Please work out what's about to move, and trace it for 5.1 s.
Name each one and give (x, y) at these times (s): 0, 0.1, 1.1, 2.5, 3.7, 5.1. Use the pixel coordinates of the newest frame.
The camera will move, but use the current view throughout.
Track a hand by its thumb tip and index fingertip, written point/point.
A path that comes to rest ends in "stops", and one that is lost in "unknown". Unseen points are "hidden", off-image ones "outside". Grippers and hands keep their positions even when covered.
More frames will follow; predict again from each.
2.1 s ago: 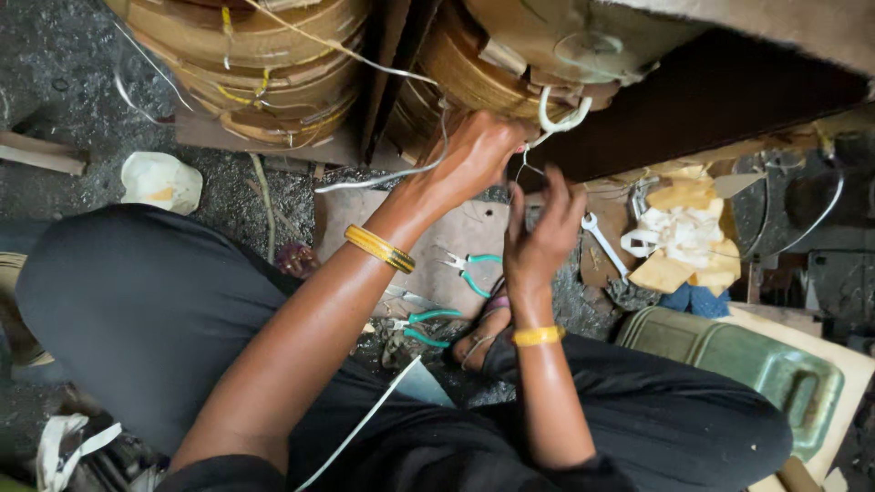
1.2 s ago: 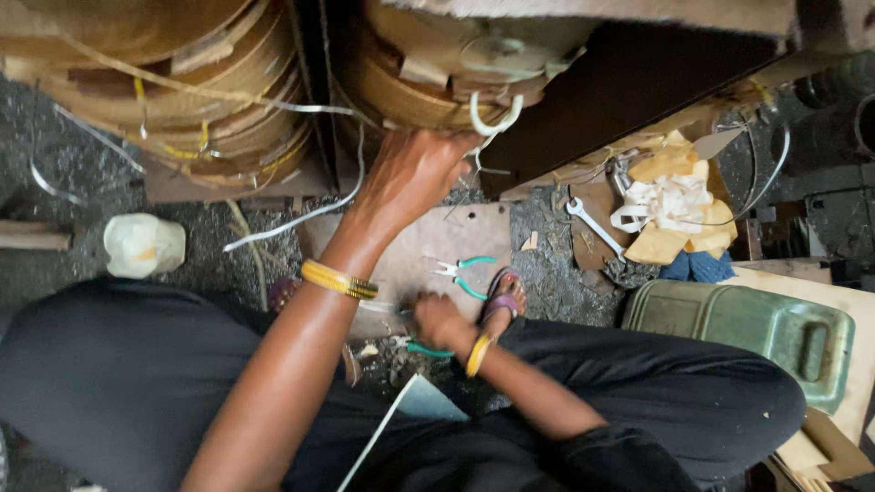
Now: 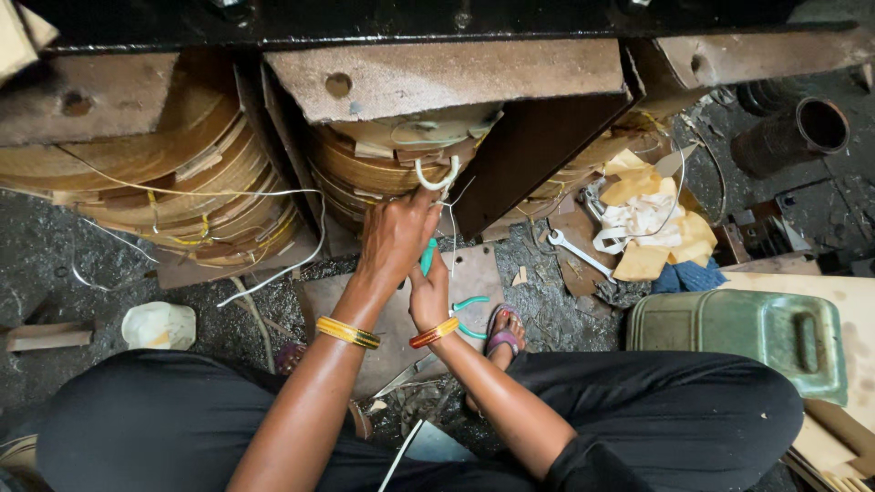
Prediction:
teal-handled wire cutters: (428, 254) (428, 256) (405, 338) (425, 315) (445, 361) (414, 399)
long white insulating sleeve: (401, 454) (401, 454) (401, 454) (401, 454) (416, 407) (408, 382)
left hand: (438, 207)/(431, 192) (438, 207)/(430, 193) (444, 212)/(425, 207) (396, 421)/(360, 413) (424, 368)/(432, 299) (419, 335)/(426, 265)
right hand: (408, 257)/(409, 239) (410, 259)/(413, 237) (389, 345)/(394, 340) (431, 330)/(429, 305) (437, 384)/(415, 342) (401, 424)/(390, 391)

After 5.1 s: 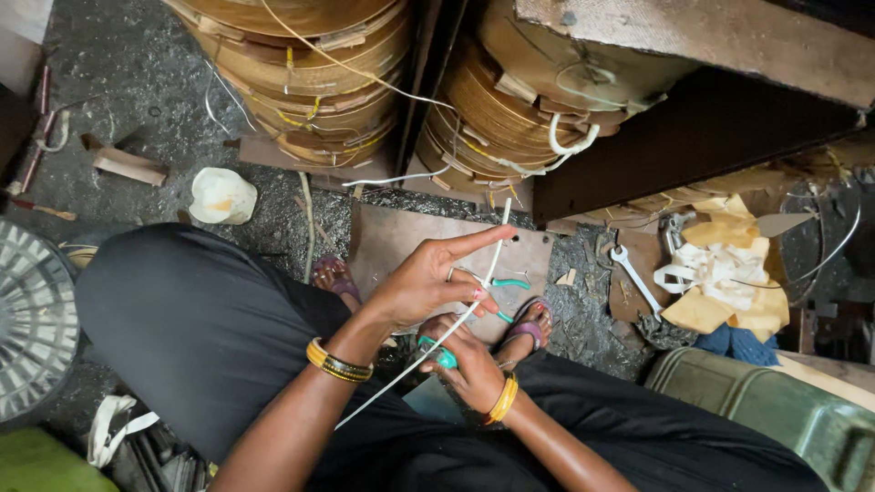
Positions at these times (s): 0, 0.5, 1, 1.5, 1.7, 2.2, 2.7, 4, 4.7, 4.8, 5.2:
teal-handled wire cutters: (437, 353) (439, 361) (432, 351) (432, 346) (432, 348) (442, 316) (437, 281) stops
long white insulating sleeve: (446, 335) (450, 333) (433, 321) (446, 314) (448, 311) (385, 405) stops
short white sleeve piece: hidden hidden hidden hidden hidden (441, 221) hidden (461, 290) (468, 237) (466, 233) (468, 221)
short white sleeve piece: hidden hidden hidden hidden hidden hidden hidden (440, 274) (441, 253) (444, 250) (430, 255)
left hand: (475, 296)/(505, 230) (475, 300)/(506, 230) (464, 277)/(478, 213) (469, 276)/(480, 213) (467, 277)/(479, 213) (444, 267)/(450, 206) (431, 232)/(450, 219) (477, 221)/(488, 223) (476, 201)/(477, 196) (481, 194)/(475, 190) (470, 207)/(477, 209)
right hand: (418, 370)/(419, 336) (419, 374)/(430, 348) (417, 362)/(415, 339) (421, 354)/(416, 326) (418, 354)/(416, 329) (427, 330)/(441, 307) (508, 246)/(499, 241) (466, 263)/(464, 254) (476, 221)/(475, 218) (468, 234)/(468, 228) (467, 229)/(459, 227)

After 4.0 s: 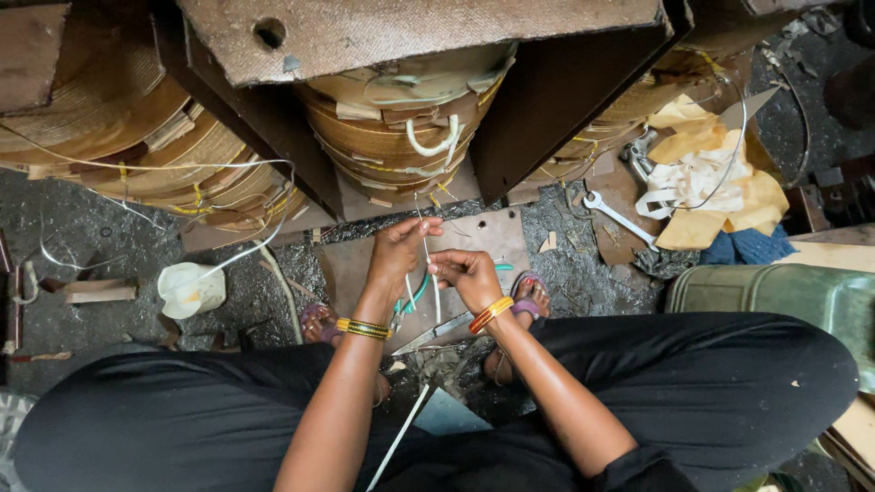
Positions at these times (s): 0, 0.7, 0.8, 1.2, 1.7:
short white sleeve piece: (436, 295) (423, 242) (421, 239) (418, 227) (416, 223)
short white sleeve piece: (409, 288) (405, 267) (406, 263) (392, 273) (390, 284)
left hand: (425, 224)/(437, 222) (418, 205)/(419, 200) (421, 197)/(415, 194) (414, 214)/(422, 213) (412, 218)/(418, 222)
right hand: (432, 268)/(428, 259) (426, 225)/(424, 222) (422, 239)/(421, 234) (419, 236)/(413, 236) (421, 249)/(416, 253)

